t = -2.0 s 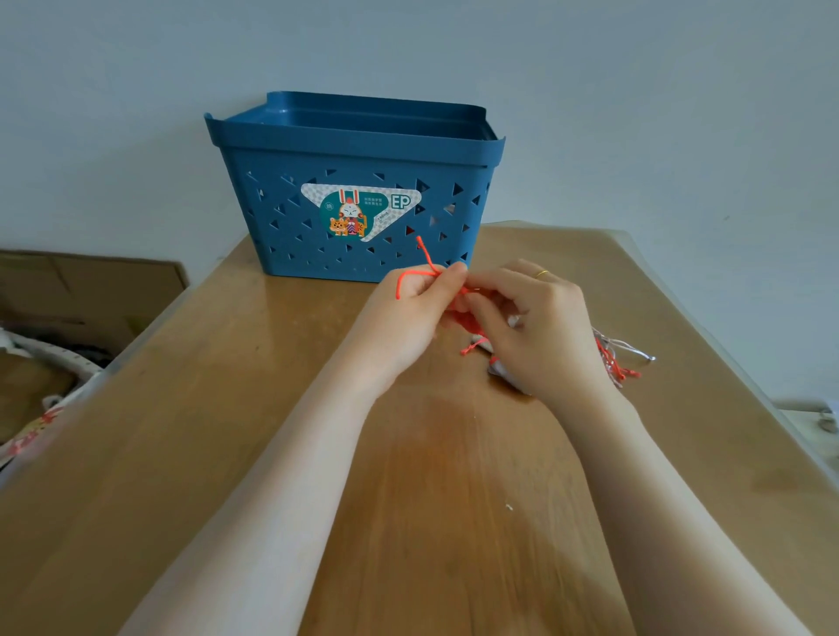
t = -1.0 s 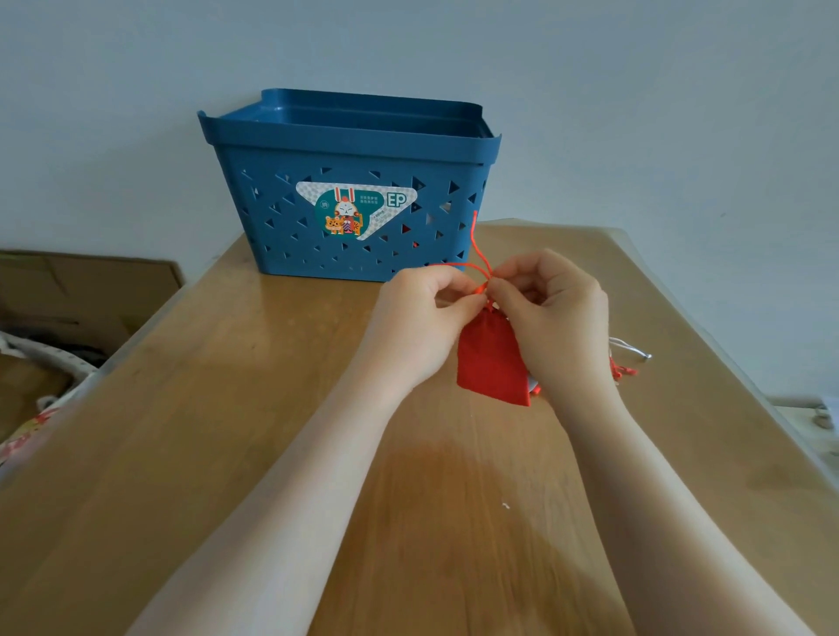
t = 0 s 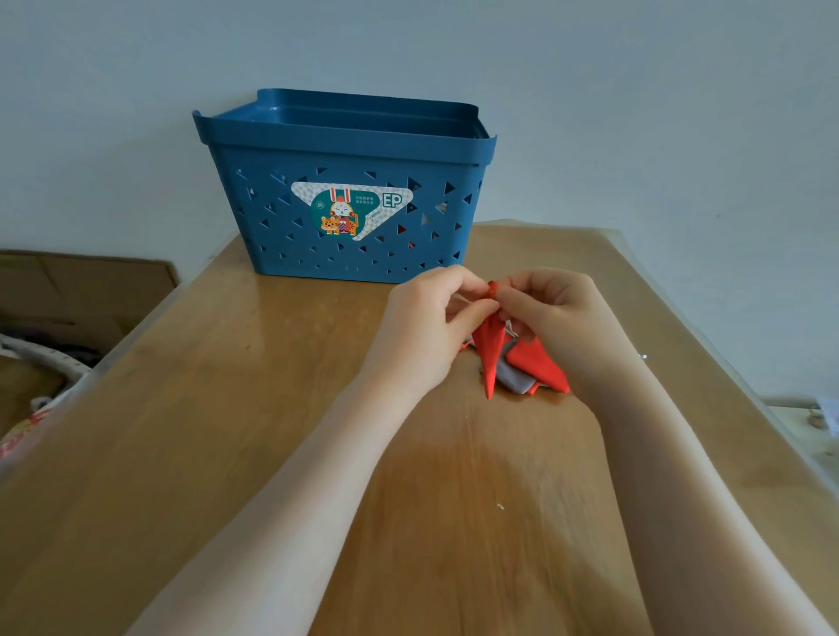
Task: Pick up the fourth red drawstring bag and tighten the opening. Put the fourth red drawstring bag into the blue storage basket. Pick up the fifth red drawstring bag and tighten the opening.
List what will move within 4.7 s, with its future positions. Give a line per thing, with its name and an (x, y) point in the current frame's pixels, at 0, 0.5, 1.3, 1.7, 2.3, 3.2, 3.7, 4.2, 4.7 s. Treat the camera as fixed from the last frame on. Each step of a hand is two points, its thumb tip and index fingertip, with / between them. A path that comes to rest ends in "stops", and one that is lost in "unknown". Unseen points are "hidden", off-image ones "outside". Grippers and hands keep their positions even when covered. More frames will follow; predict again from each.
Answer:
red drawstring bag: (489, 344) (510, 331) (476, 335) (477, 327) (455, 323) (412, 89) hidden hidden hidden
red drawstring bag: (537, 362) (537, 362) (537, 362) (537, 362) (537, 362) (537, 362) (537, 362) (542, 353) (507, 308)
left hand: (490, 298)/(491, 295) (478, 287)/(480, 300) (448, 282)/(464, 298) (456, 276)/(467, 294) (453, 231)/(447, 225) (399, 98)/(398, 56) (442, 174)/(460, 160) (461, 301)/(478, 314) (483, 306)/(514, 262)
right hand: (496, 289)/(485, 306) (498, 278)/(513, 253) (475, 290)/(465, 290) (481, 279)/(479, 289) (469, 265)/(472, 273) (500, 166)/(495, 166) (525, 195)/(519, 201) (581, 331)/(565, 313) (508, 294)/(507, 286)

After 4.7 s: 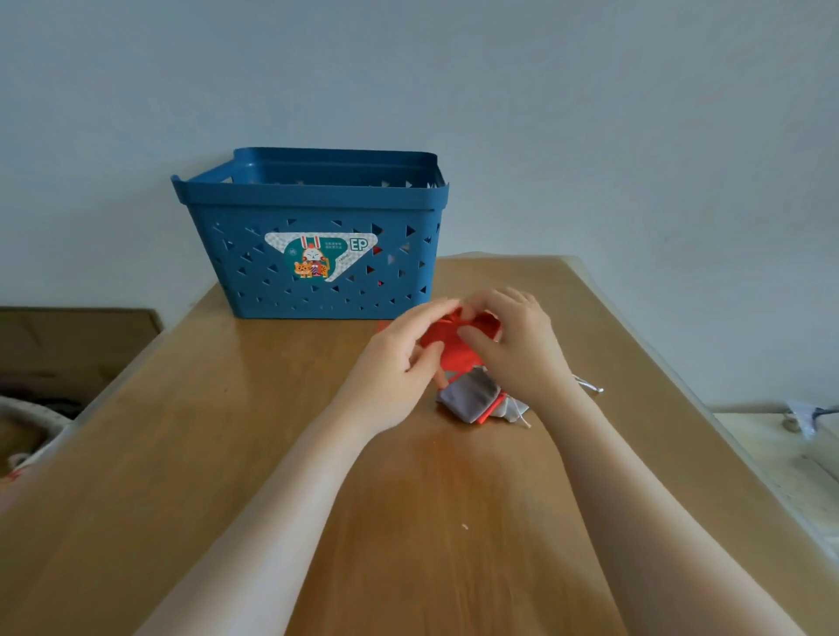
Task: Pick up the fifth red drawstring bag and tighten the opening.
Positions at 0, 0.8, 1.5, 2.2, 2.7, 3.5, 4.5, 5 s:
red drawstring bag: (458, 341) (450, 370) (456, 337) (458, 355) (440, 390) (452, 408) (428, 371) (424, 363)
left hand: (437, 340)/(461, 299) (415, 322)/(416, 329) (392, 304)/(392, 317) (389, 300)/(388, 327) (426, 326)/(440, 316) (442, 345)/(436, 373) (421, 318)/(437, 344) (417, 316)/(423, 345)
right hand: (461, 327)/(460, 320) (446, 327)/(450, 318) (490, 288)/(500, 337) (457, 289)/(440, 316) (452, 304)/(434, 315) (433, 314)/(409, 310) (422, 343)/(440, 372) (435, 317)/(439, 330)

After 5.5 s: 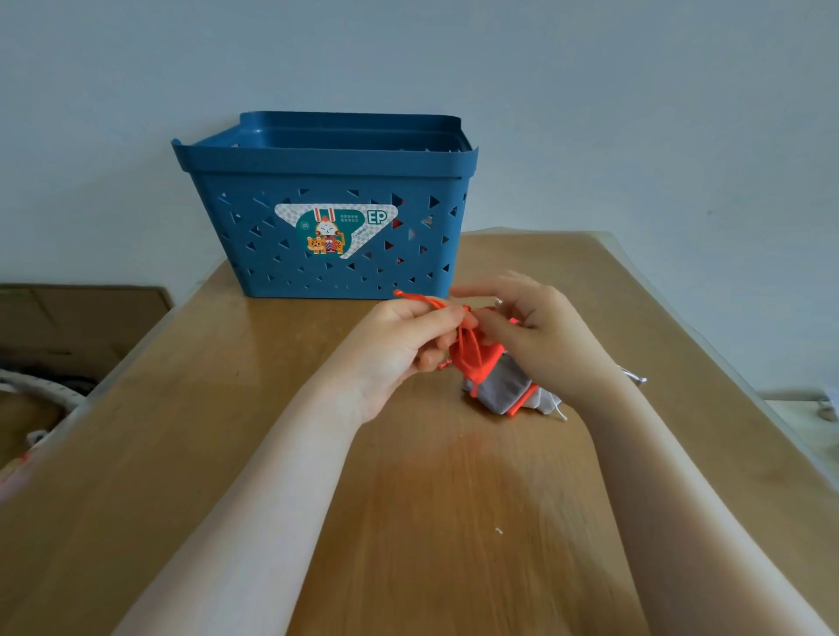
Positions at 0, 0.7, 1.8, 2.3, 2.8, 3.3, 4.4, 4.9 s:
red drawstring bag: (476, 351) (454, 362) (465, 357) (459, 351) (425, 381) (428, 385) (435, 402) (436, 385)
left hand: (461, 313)/(476, 331) (442, 304)/(450, 298) (455, 300)/(469, 274) (434, 294)/(408, 336) (436, 290)/(414, 337) (467, 314)/(469, 322) (447, 312)/(444, 363) (433, 303)/(441, 340)
right hand: (475, 310)/(446, 295) (455, 321)/(453, 334) (494, 268)/(505, 309) (505, 266)/(500, 304) (434, 323)/(430, 344) (460, 299)/(442, 316) (462, 320)/(448, 267) (455, 319)/(445, 324)

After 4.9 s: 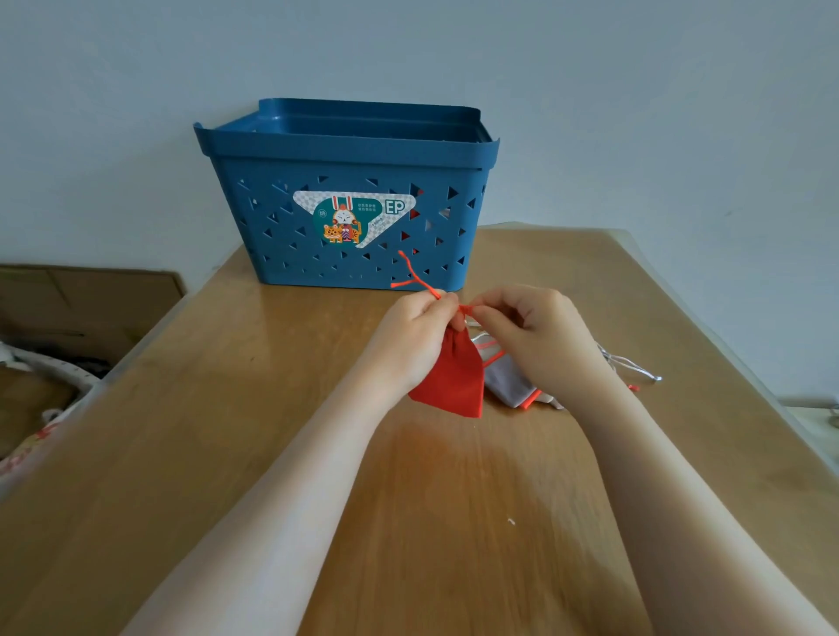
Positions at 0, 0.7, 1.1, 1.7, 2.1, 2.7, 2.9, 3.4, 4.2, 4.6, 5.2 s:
red drawstring bag: (452, 375) (474, 353) (478, 368) (463, 368) (459, 365) (465, 374) (471, 382) (492, 384) (477, 361) (481, 369) (493, 351)
left hand: (451, 293)/(459, 329) (471, 304)/(484, 309) (464, 300)/(470, 306) (462, 298)/(477, 289) (456, 297)/(472, 280) (476, 292)/(478, 291) (488, 297)/(489, 296) (489, 301)/(498, 297) (484, 294)/(486, 299) (484, 291)/(489, 294) (472, 283)/(467, 296)
right hand: (473, 309)/(463, 315) (480, 333)/(491, 332) (473, 320)/(465, 309) (480, 290)/(469, 312) (469, 298)/(463, 311) (480, 299)/(501, 317) (488, 304)/(523, 322) (492, 311)/(490, 328) (491, 319)/(485, 324) (486, 322)/(484, 332) (523, 298)/(524, 306)

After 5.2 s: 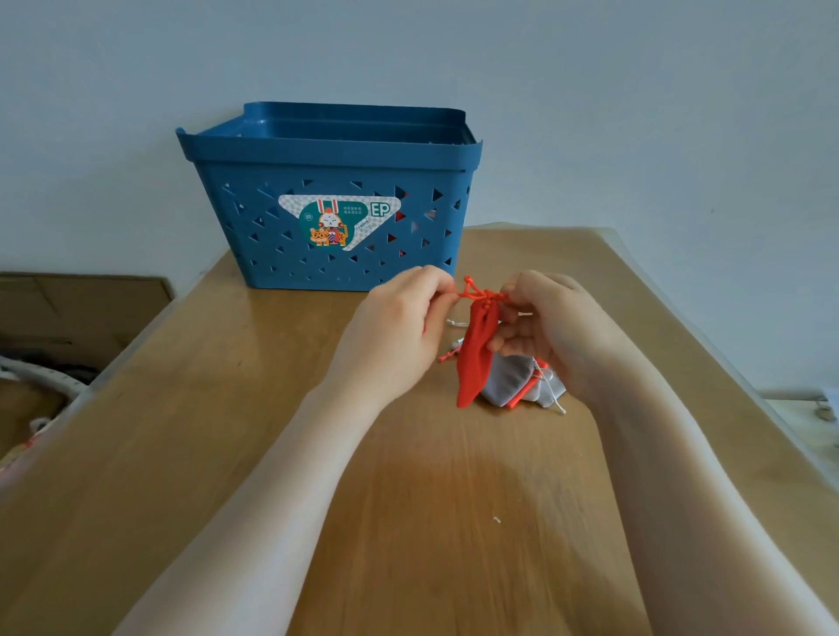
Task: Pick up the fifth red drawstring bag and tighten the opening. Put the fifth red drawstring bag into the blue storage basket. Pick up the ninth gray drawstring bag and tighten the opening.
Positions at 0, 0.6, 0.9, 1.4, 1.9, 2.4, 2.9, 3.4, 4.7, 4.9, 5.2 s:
red drawstring bag: (476, 351) (490, 341) (476, 344) (464, 324) (407, 185) hidden hidden hidden hidden hidden hidden
gray drawstring bag: (507, 378) (507, 378) (507, 378) (507, 378) (507, 378) (507, 378) (499, 375) (496, 355) (431, 315) (439, 323) (451, 330)
left hand: (453, 285)/(450, 298) (449, 279)/(443, 314) (436, 270)/(473, 317) (459, 291)/(461, 284) (388, 187)/(403, 148) (408, 101)/(366, 76) (424, 196)/(440, 180) (436, 285)/(455, 284) (377, 273)/(395, 272) (384, 274)/(400, 283) (398, 288)/(407, 299)
right hand: (505, 299)/(505, 307) (502, 281)/(528, 307) (499, 276)/(519, 297) (515, 261)/(513, 290) (504, 185)/(496, 197) (478, 186)/(473, 189) (507, 334)/(509, 348) (514, 322)/(513, 315) (487, 271)/(493, 303) (498, 272)/(499, 294) (516, 282)/(525, 304)

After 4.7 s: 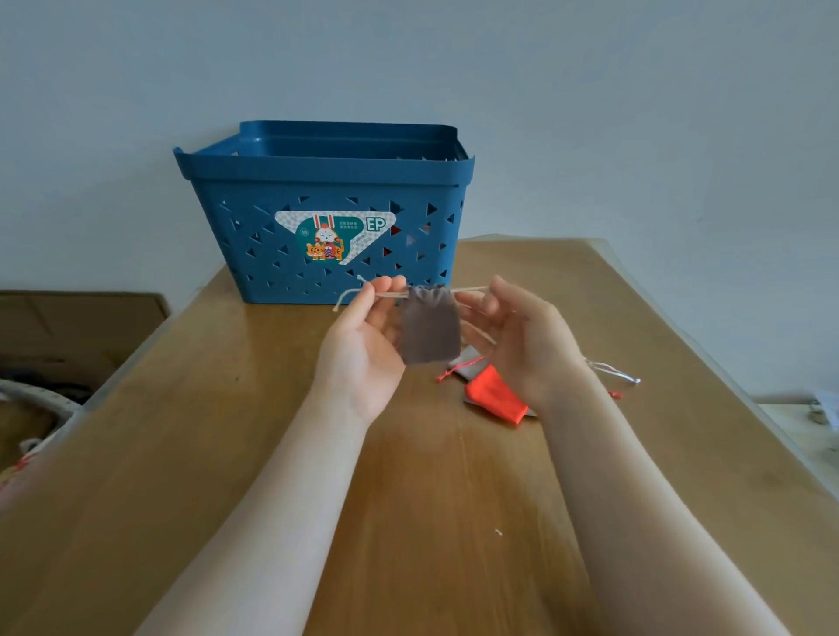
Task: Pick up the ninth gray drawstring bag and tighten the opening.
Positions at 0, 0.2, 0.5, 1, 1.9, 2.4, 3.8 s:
gray drawstring bag: (429, 328) (437, 335) (448, 342) (463, 370) (475, 403) (455, 369) (454, 365)
left hand: (374, 287)/(392, 286) (381, 287)/(397, 296) (395, 301)/(405, 312) (418, 319)/(412, 339) (445, 336)/(439, 369) (437, 318)/(437, 348) (428, 307)/(440, 298)
right hand: (482, 283)/(489, 315) (493, 284)/(494, 305) (511, 293)/(520, 314) (493, 281)/(496, 314) (452, 331)/(432, 321) (444, 329)/(447, 338) (441, 323)/(452, 349)

